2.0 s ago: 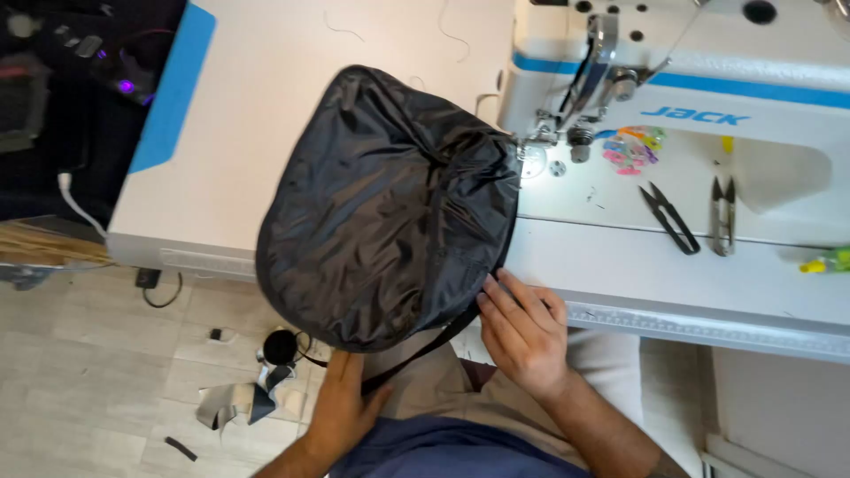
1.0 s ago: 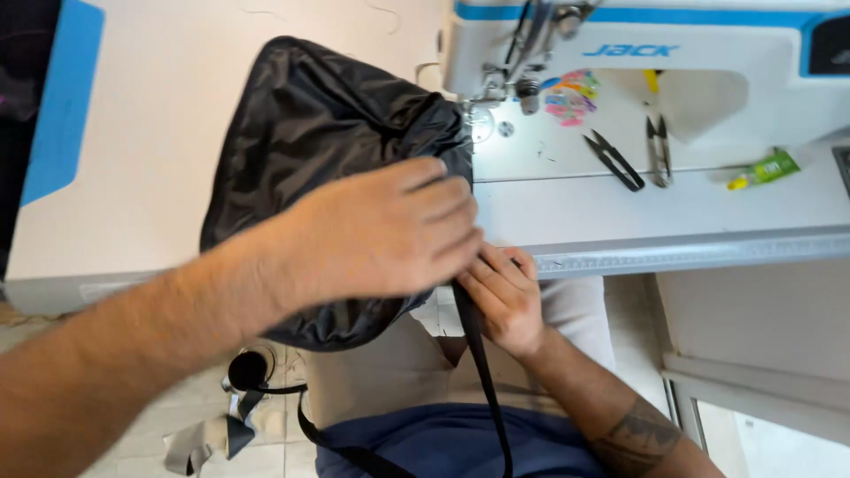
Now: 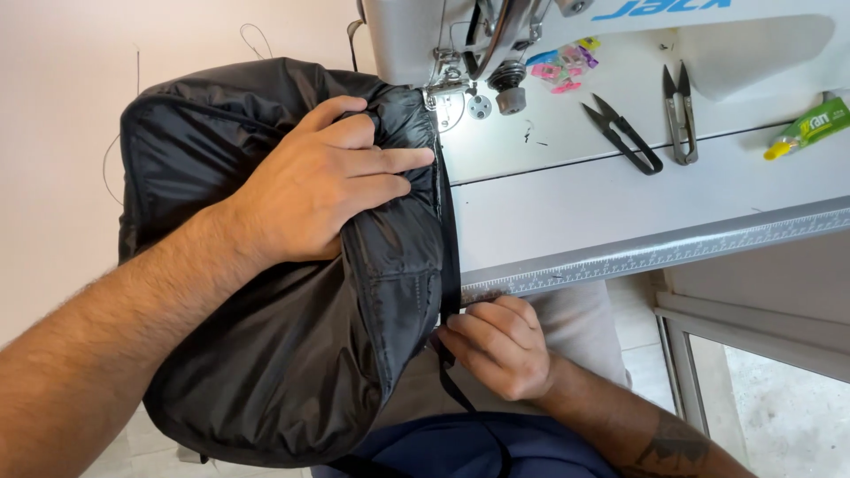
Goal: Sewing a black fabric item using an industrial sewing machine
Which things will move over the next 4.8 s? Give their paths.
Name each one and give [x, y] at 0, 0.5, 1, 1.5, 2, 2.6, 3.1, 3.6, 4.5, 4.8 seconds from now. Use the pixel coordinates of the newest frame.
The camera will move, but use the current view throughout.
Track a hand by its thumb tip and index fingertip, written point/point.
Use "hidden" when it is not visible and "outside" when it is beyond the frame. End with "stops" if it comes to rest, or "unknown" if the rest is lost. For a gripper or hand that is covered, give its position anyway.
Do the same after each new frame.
black nylon fabric bag: [286, 266] [290, 254] [291, 243] [294, 221] [293, 225] [289, 231] [297, 240] [302, 236] [288, 218] [290, 221]
black binding tape: [449, 332] [447, 320] [440, 305] [440, 284] [444, 291] [441, 299] [444, 350] [454, 332] [451, 290] [451, 292]
left hand: [387, 195]/[406, 186] [381, 195]/[384, 198] [381, 209]/[395, 194] [391, 185]/[395, 186] [398, 184]/[402, 186] [388, 194]/[407, 176] [400, 187]/[410, 166] [404, 184]/[419, 150] [398, 158]/[411, 151] [400, 162]/[409, 154]
right hand: [437, 328]/[448, 333] [437, 334]/[445, 339] [454, 181]/[445, 175] [448, 173]/[458, 179] [460, 178]/[440, 165] [452, 178]/[434, 163] [444, 184]/[432, 160] [449, 162]/[431, 146] [452, 163]/[431, 142] [476, 143]/[442, 143]

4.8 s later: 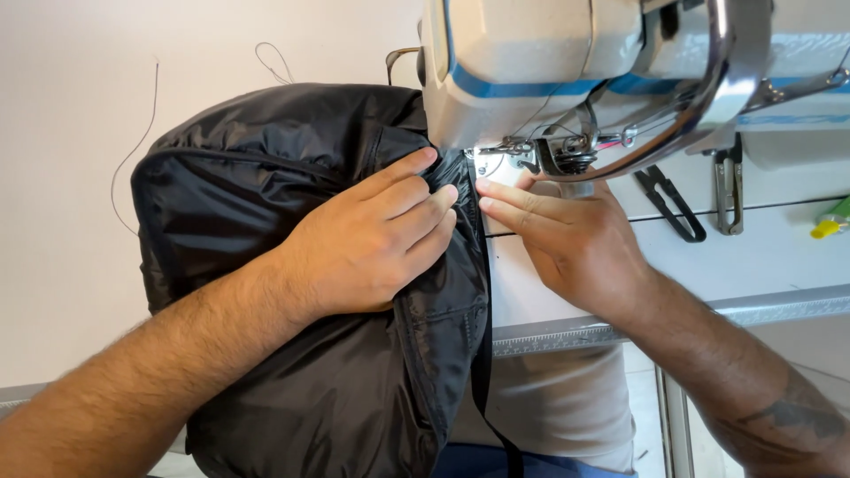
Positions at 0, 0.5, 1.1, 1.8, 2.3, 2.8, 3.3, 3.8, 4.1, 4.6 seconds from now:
black nylon fabric bag: [316, 281] [325, 297] [327, 295] [324, 288] [325, 281] [323, 276] [319, 270] [321, 267] [325, 273] [322, 280]
black binding tape: [482, 369] [489, 383] [497, 384] [497, 380] [498, 375] [499, 372] [499, 364] [501, 365] [502, 369] [499, 373]
left hand: [443, 230]/[450, 218] [447, 236]/[451, 220] [446, 231]/[450, 218] [446, 224]/[451, 209] [441, 218]/[446, 207] [443, 216]/[446, 201] [448, 216]/[448, 200] [448, 212]/[434, 218] [447, 218]/[435, 223] [451, 230]/[438, 227]
right hand: [522, 208]/[485, 205] [507, 218]/[473, 209] [504, 219]/[474, 205] [501, 215]/[472, 198] [510, 206]/[470, 192] [504, 207]/[472, 189] [501, 223]/[478, 211] [540, 216]/[546, 182] stops

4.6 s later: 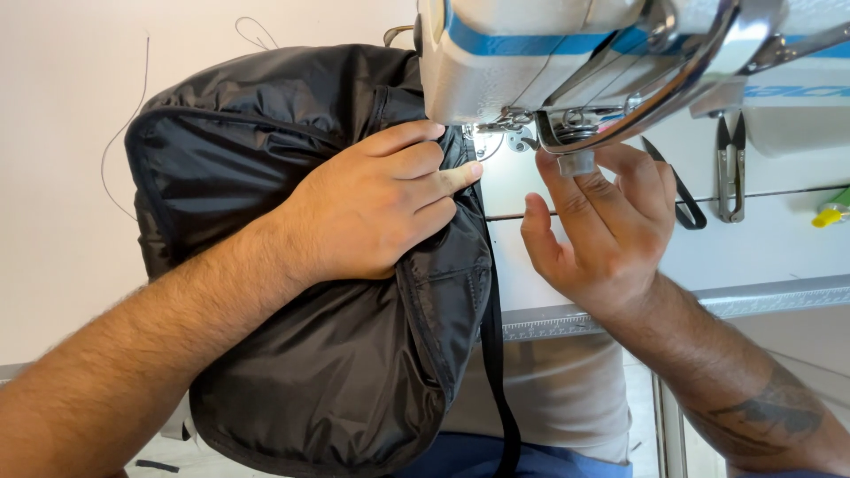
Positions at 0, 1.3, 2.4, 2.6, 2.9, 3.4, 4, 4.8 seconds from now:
left hand: [446, 206]/[434, 204] [446, 214]/[435, 211] [443, 203]/[433, 206] [442, 203]/[434, 206] [440, 203]/[433, 205] [439, 196]/[430, 201] [440, 191]/[427, 199] [430, 191]/[427, 197]
right hand: [538, 189]/[545, 152] [542, 196]/[545, 163] [540, 193]/[535, 171] [540, 195]/[534, 175] [535, 196]/[531, 177] [538, 196]/[534, 179] [567, 197]/[582, 159] [567, 196]/[575, 171]

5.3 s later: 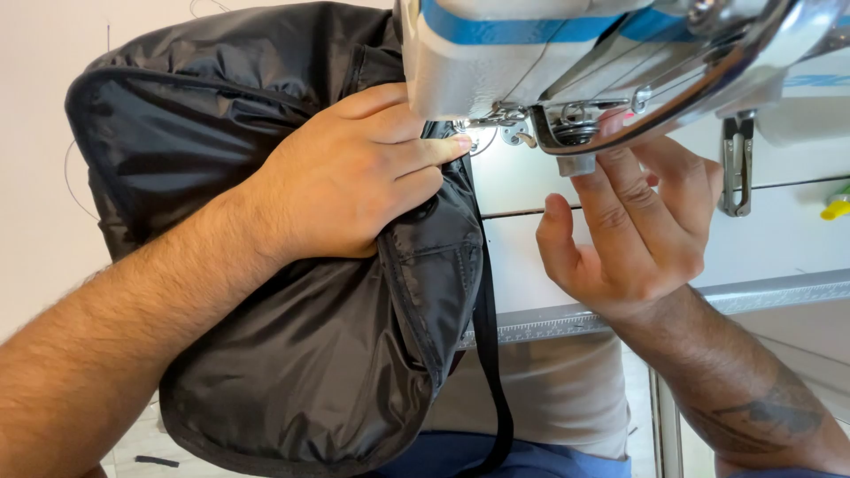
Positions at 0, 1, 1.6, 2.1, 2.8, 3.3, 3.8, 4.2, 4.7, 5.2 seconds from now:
black nylon fabric bag: [282, 231] [277, 227] [286, 228] [287, 229] [285, 227] [279, 222] [266, 201] [264, 186] [255, 181] [241, 171]
black binding tape: [486, 340] [496, 326] [494, 328] [481, 330] [489, 328] [486, 327] [479, 321] [480, 317] [483, 325] [481, 337]
left hand: [421, 179]/[415, 181] [431, 174]/[424, 189] [435, 178]/[423, 190] [430, 171]/[407, 191] [431, 182]/[419, 190] [430, 173]/[417, 176] [407, 141]/[393, 159] [395, 133]/[404, 146] [431, 363]/[470, 244] [395, 367]/[414, 246]
right hand: [565, 192]/[576, 157] [491, 209]/[486, 213] [495, 226]/[493, 231] [507, 193]/[493, 197] [492, 210]/[465, 199] [480, 205]/[465, 191] [484, 187]/[461, 175] [483, 176]/[459, 161] [484, 184]/[458, 162] [485, 319]/[480, 297]

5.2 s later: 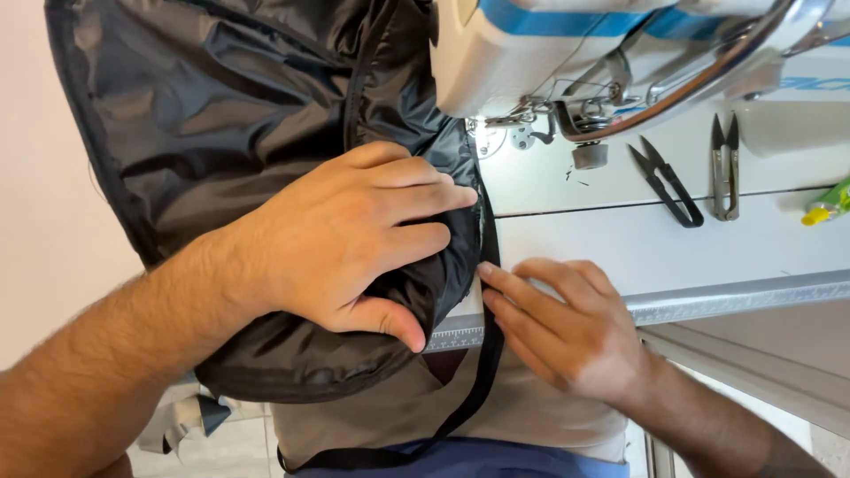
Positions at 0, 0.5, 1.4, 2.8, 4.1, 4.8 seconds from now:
black nylon fabric bag: [272, 166] [274, 170] [276, 162] [277, 145] [279, 112] [278, 108]
black binding tape: [493, 332] [498, 330] [498, 323] [495, 309] [487, 301] [467, 310]
left hand: [420, 354]/[430, 243] [447, 353]/[452, 235] [450, 354]/[453, 226] [451, 335]/[460, 204] [433, 304]/[440, 203] [441, 311]/[437, 208]
right hand: [496, 315]/[491, 294] [530, 278]/[517, 264] [523, 241]/[492, 224] [496, 244]/[482, 211] [497, 232]/[493, 232] [467, 252]/[490, 263]

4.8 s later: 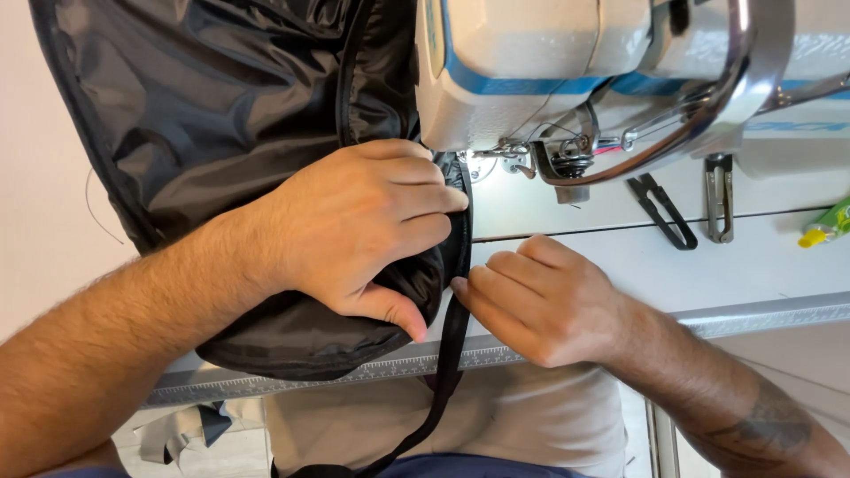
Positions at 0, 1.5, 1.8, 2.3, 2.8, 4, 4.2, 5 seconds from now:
black nylon fabric bag: [263, 143] [255, 143] [255, 134] [241, 135] [249, 128] [241, 111] [237, 111] [226, 130]
black binding tape: [453, 339] [424, 336] [426, 330] [450, 327] [452, 325] [450, 334] [452, 334] [468, 328]
left hand: [423, 344]/[424, 234] [430, 308]/[415, 207] [425, 309]/[442, 206] [404, 262]/[392, 252] [406, 222]/[424, 221] [397, 242]/[427, 220] [399, 238]/[428, 216] [382, 192]/[431, 181]
right hand: [453, 280]/[476, 291] [488, 228]/[467, 208] [488, 225]/[465, 205] [471, 252]/[477, 256] [456, 285]/[455, 285] [480, 246]/[467, 228] [482, 235]/[466, 224] [485, 243]/[485, 247]

